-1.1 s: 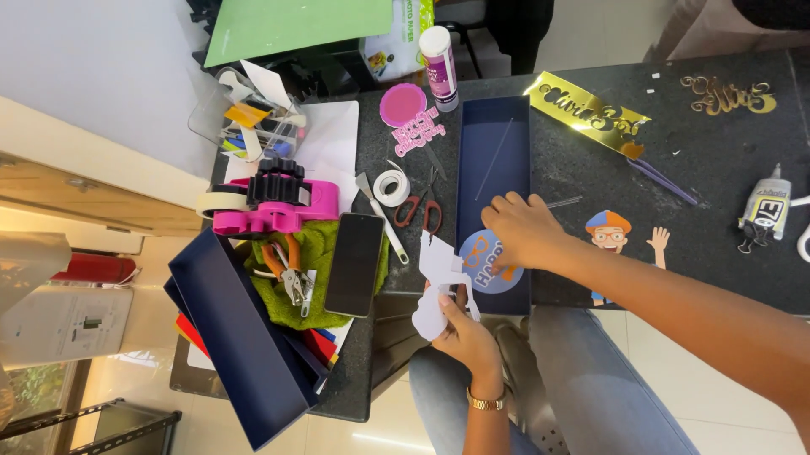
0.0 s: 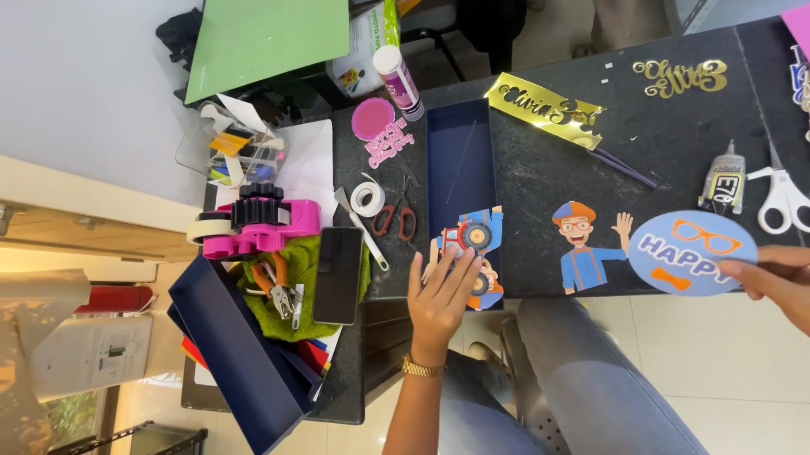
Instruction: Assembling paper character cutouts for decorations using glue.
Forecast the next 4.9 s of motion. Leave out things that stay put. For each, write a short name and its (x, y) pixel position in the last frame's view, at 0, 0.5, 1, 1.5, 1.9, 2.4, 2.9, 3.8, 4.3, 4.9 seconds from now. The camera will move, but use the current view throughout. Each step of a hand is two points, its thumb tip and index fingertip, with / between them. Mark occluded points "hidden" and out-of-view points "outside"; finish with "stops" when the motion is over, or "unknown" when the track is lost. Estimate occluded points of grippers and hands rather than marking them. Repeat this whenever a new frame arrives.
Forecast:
round blue HAPPY topper: (691, 253) (720, 272) (757, 299) outside outside (635, 271) (632, 245) (517, 260) (508, 258) (495, 262)
tractor and character paper cutouts: (470, 253) (472, 245) (555, 232) outside (807, 256) (574, 283) (469, 261) (448, 259) (444, 268) (444, 274)
left hand: (471, 268)/(481, 261) (463, 274)/(483, 259) (591, 262)/(599, 266) outside outside (601, 318)/(579, 291) (447, 292)/(440, 277) (432, 268)/(426, 256) (436, 282)/(436, 285) (417, 280)/(429, 295)
right hand: (721, 264)/(736, 288) (749, 287)/(753, 310) (805, 316)/(780, 319) outside outside (666, 304)/(653, 303) (658, 268)/(656, 286) (542, 273)/(556, 291) (530, 273)/(531, 292) (518, 282)/(511, 298)

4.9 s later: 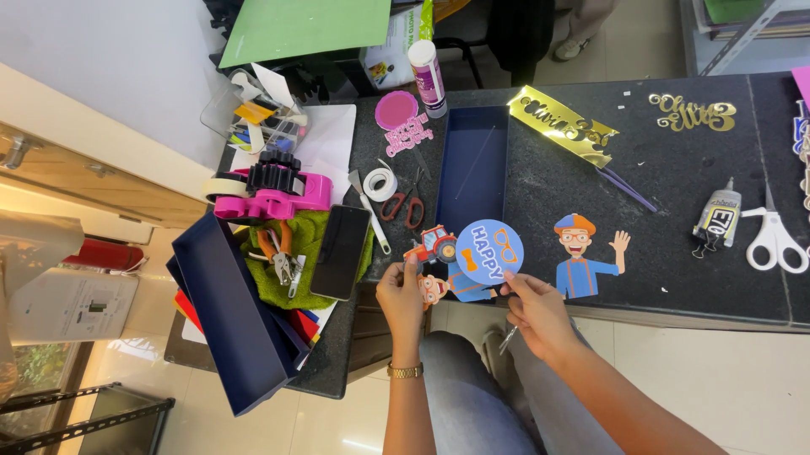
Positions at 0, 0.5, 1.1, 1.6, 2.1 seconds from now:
round blue HAPPY topper: (489, 252) (485, 253) (489, 268) (461, 262) (461, 252)
left hand: (412, 260)/(421, 276) (416, 258)/(403, 253) (457, 175)/(462, 182) (519, 219)/(516, 220) (511, 249)/(500, 247)
right hand: (507, 272)/(499, 287) (503, 273)/(505, 282) (503, 287)/(515, 303) (494, 280)/(508, 292) (501, 284)/(508, 291)

